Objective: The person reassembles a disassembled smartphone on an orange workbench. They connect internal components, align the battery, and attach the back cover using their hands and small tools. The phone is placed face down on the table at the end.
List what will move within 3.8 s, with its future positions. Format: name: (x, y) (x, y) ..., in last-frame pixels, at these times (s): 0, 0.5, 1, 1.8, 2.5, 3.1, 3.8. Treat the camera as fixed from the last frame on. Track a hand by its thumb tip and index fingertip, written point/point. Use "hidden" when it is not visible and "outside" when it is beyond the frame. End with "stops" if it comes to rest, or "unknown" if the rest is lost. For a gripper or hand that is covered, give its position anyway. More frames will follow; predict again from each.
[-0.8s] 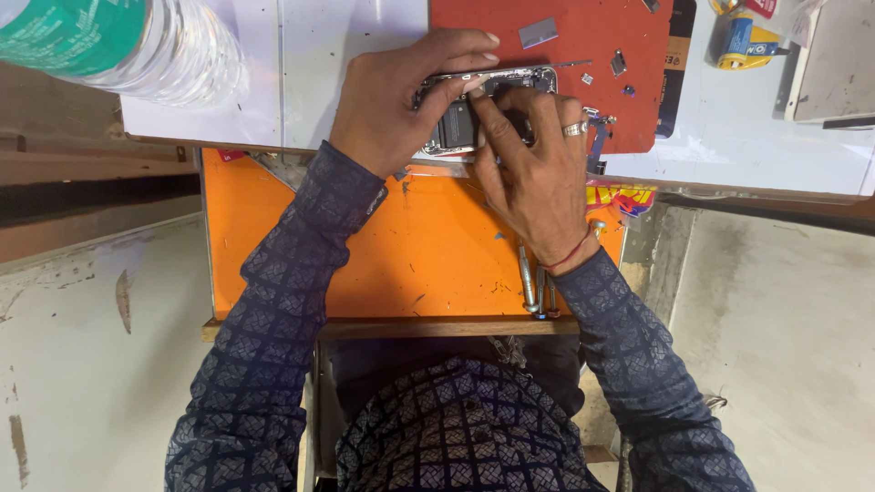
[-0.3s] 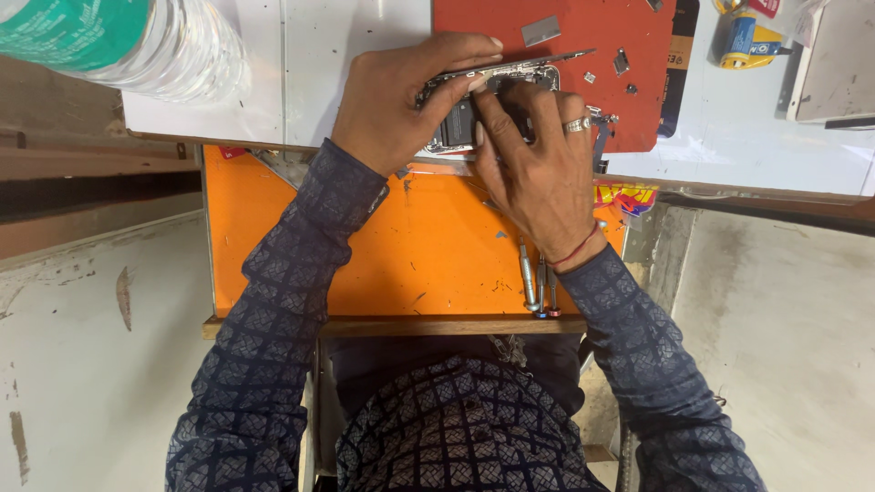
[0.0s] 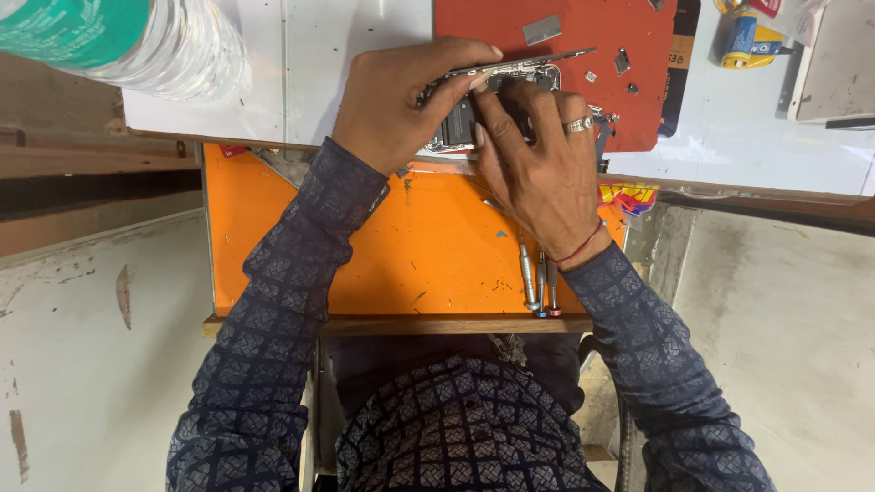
right hand: (483, 131)/(482, 84) (482, 134)/(480, 88) (482, 131)/(483, 86) (486, 128)/(485, 85) (481, 126)/(480, 97) (484, 124)/(478, 88) (541, 113)/(597, 53)

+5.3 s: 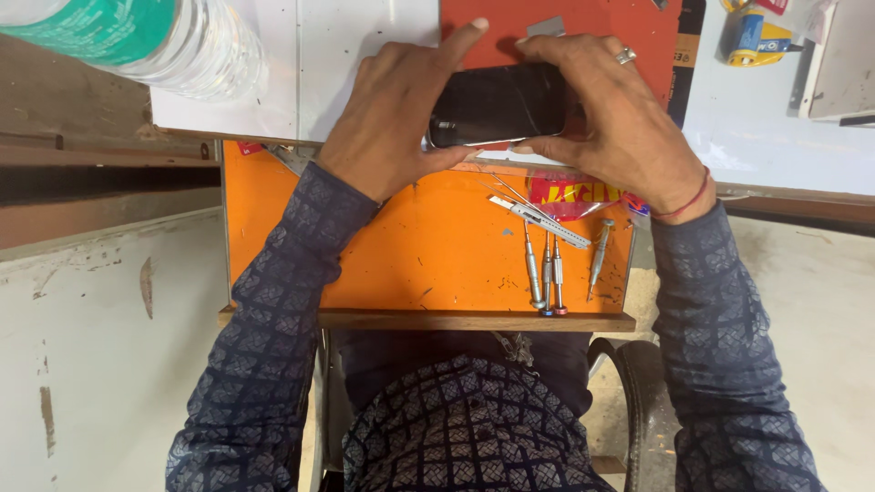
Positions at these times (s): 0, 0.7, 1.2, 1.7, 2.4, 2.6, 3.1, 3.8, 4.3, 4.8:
black smartphone: (498, 105) (514, 163) (502, 284) (482, 255) (483, 258) (471, 252) (458, 255) (458, 247) (454, 246) (462, 237)
left hand: (472, 158)/(472, 24) (482, 216)/(464, 70) (462, 226)/(519, 239) (446, 225)/(503, 221) (445, 222)/(508, 215) (434, 220)/(494, 215) (419, 227)/(475, 214) (421, 220)/(466, 206) (420, 219)/(449, 209) (418, 235)/(419, 213)
right hand: (528, 152)/(526, 48) (554, 203)/(526, 99) (570, 298)/(516, 241) (563, 292)/(589, 257) (487, 356)/(514, 328) (485, 354)/(513, 328) (482, 356)/(509, 324) (480, 351)/(508, 324) (474, 354)/(504, 330) (481, 342)/(511, 317)

